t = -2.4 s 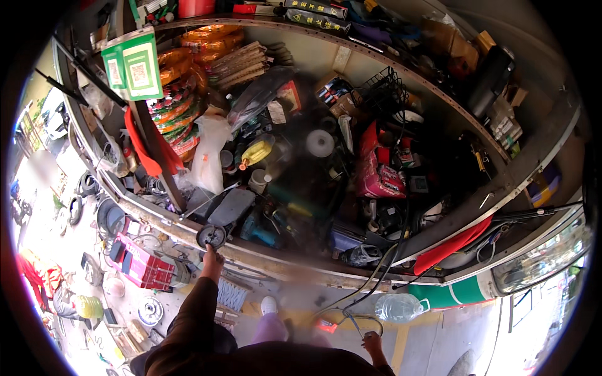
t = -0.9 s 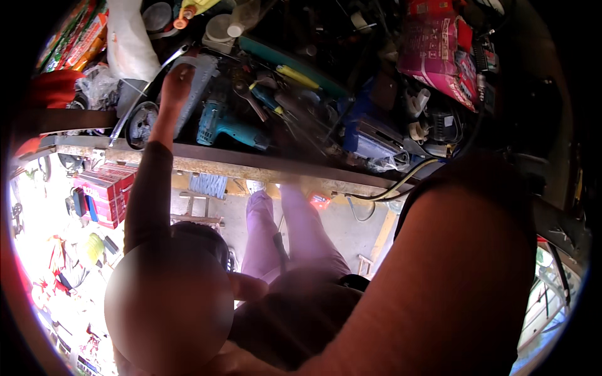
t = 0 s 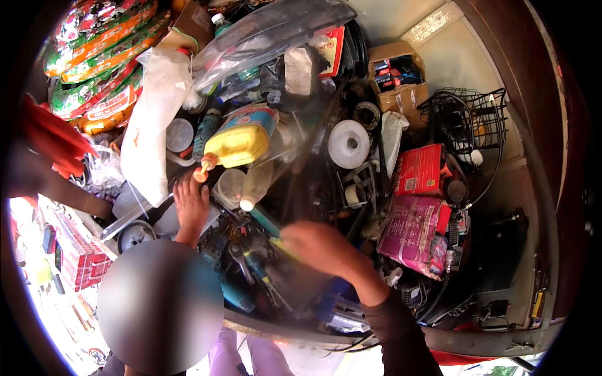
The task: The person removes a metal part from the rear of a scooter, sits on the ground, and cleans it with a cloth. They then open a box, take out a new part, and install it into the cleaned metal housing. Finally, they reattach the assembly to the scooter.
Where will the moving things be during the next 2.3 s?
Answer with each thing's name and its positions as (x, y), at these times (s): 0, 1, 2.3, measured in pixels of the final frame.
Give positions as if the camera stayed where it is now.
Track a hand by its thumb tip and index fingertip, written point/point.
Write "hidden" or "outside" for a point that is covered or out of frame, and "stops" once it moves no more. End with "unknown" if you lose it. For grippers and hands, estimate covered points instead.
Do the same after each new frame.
long black part in clear plastic bag: (268, 39) (247, 19) (245, 65)
left hand: (205, 187)/(195, 172) (206, 198)/(196, 181) (208, 203)/(198, 185)
right hand: (286, 244)/(285, 236) outside (291, 41)/(289, 51)

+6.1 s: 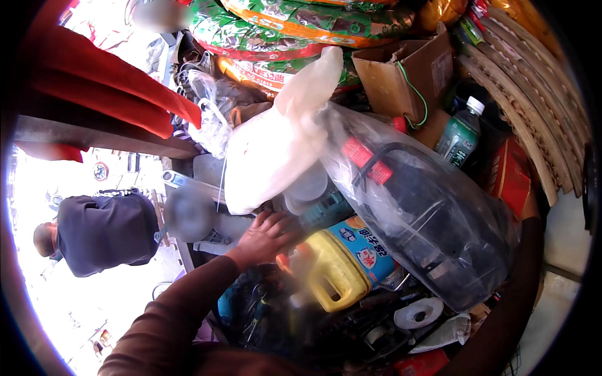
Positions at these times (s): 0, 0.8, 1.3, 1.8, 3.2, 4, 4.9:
round metal brake plate with lever arm: (188, 214) (188, 214) (188, 214) (188, 214) (188, 214) (232, 197) (144, 286)
small white and red parts box: hidden hidden hidden (556, 222) (125, 290) (153, 349) (154, 348)
left hand: (286, 251)/(298, 231) (282, 251)/(289, 231) (281, 245)/(289, 228) (285, 242)/(292, 224) (125, 282)/(137, 284) (151, 349)/(154, 345) (154, 352)/(157, 347)

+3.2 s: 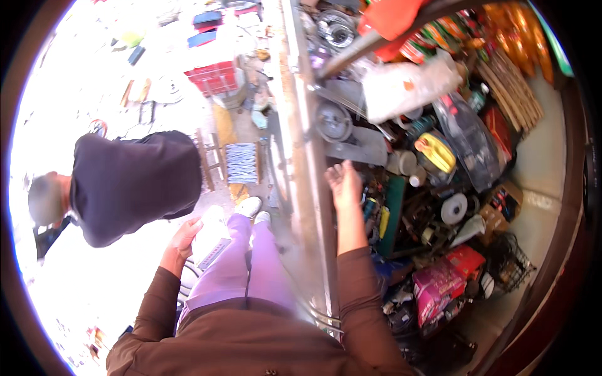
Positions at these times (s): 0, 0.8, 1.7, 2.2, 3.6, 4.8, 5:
round metal brake plate with lever arm: (332, 121) (339, 118) (213, 228) (194, 231) (195, 249) (181, 238) (180, 239)
small white and red parts box: (211, 228) (203, 322) (204, 321) (236, 341) (184, 287) (150, 277) (176, 266)
left hand: (200, 222)/(211, 224) (196, 325)/(199, 319) (200, 328)/(202, 320) (233, 350)/(234, 342) (179, 293)/(182, 290) (145, 281)/(147, 275) (173, 266)/(174, 264)
right hand: (349, 163)/(342, 165) (358, 134)/(351, 135) (230, 215)/(233, 218) (201, 214)/(207, 213) (203, 247)/(206, 242) (182, 224)/(182, 221) (184, 225)/(179, 224)

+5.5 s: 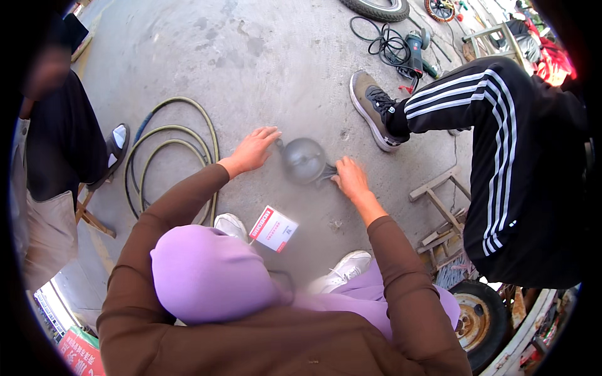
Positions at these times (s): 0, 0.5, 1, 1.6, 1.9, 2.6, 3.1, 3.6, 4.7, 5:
round metal brake plate with lever arm: (304, 160) (306, 164) (297, 163) (291, 162) (292, 162) (292, 162) (290, 165) (289, 168) (300, 173) (300, 164)
left hand: (268, 151)/(279, 133) (270, 144)/(285, 131) (258, 173)/(256, 164) (263, 184)/(255, 176) (263, 183)/(256, 176) (262, 186)/(254, 198) (260, 175)/(254, 169) (259, 178)/(249, 176) (264, 132)/(272, 125) (256, 154)/(263, 145)
right hand: (335, 177)/(340, 168) (327, 192)/(333, 183) (312, 195)/(321, 187) (310, 193)/(318, 184) (310, 193)/(319, 184) (316, 202)/(327, 198) (302, 203)/(310, 198) (314, 161)/(321, 158) (318, 162)/(315, 156) (320, 159)/(320, 152)

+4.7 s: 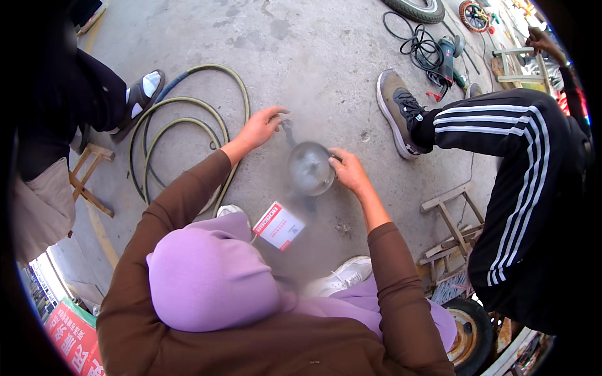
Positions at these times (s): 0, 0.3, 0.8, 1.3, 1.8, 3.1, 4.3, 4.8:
round metal brake plate with lever arm: (311, 168) (313, 159) (298, 161) (291, 164) stops
small white and red parts box: (279, 226) (279, 226) (279, 226) (279, 226) (279, 226) (278, 228) (353, 141) (325, 146)
left hand: (278, 122)/(288, 115) (268, 145)/(276, 136) (265, 131)/(267, 123) (263, 163)/(259, 160) (277, 127)/(289, 120) (269, 225)/(258, 220) (347, 169)/(330, 105) (331, 183)/(324, 116)
right hand: (332, 161)/(329, 152) (335, 157)/(335, 149) (320, 164)/(323, 156) (308, 174)/(312, 172) (309, 175)/(314, 174) (292, 231)/(302, 225) (332, 167)/(330, 159) (315, 184)/(313, 167)

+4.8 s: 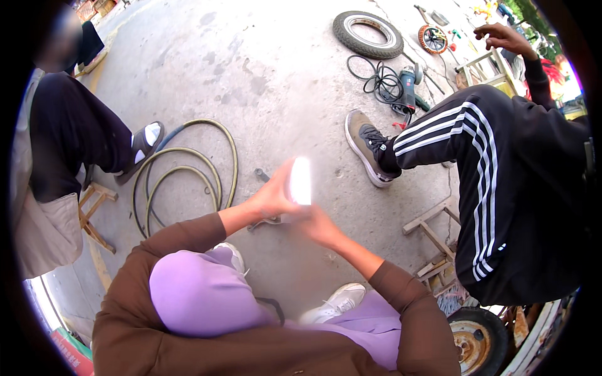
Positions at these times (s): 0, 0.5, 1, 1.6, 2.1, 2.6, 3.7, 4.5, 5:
small white and red parts box: (300, 182) (291, 224) (302, 243) (277, 219) (288, 234) (297, 240) (226, 122) stops
left hand: (307, 212)/(297, 158) (288, 248)/(305, 212) (296, 266)/(304, 222) (280, 243)/(297, 204) (284, 257)/(305, 217) (279, 257)/(305, 223) (271, 208)/(274, 214) (265, 200)/(281, 217) (278, 223)/(287, 225)
right hand: (297, 217)/(294, 203) (296, 235)/(297, 229) (306, 247)/(297, 242) (289, 226)/(297, 220) (294, 236)/(293, 231) (309, 241)/(306, 237) (302, 221)/(296, 219) (292, 221)/(287, 222) (278, 235)/(265, 239)

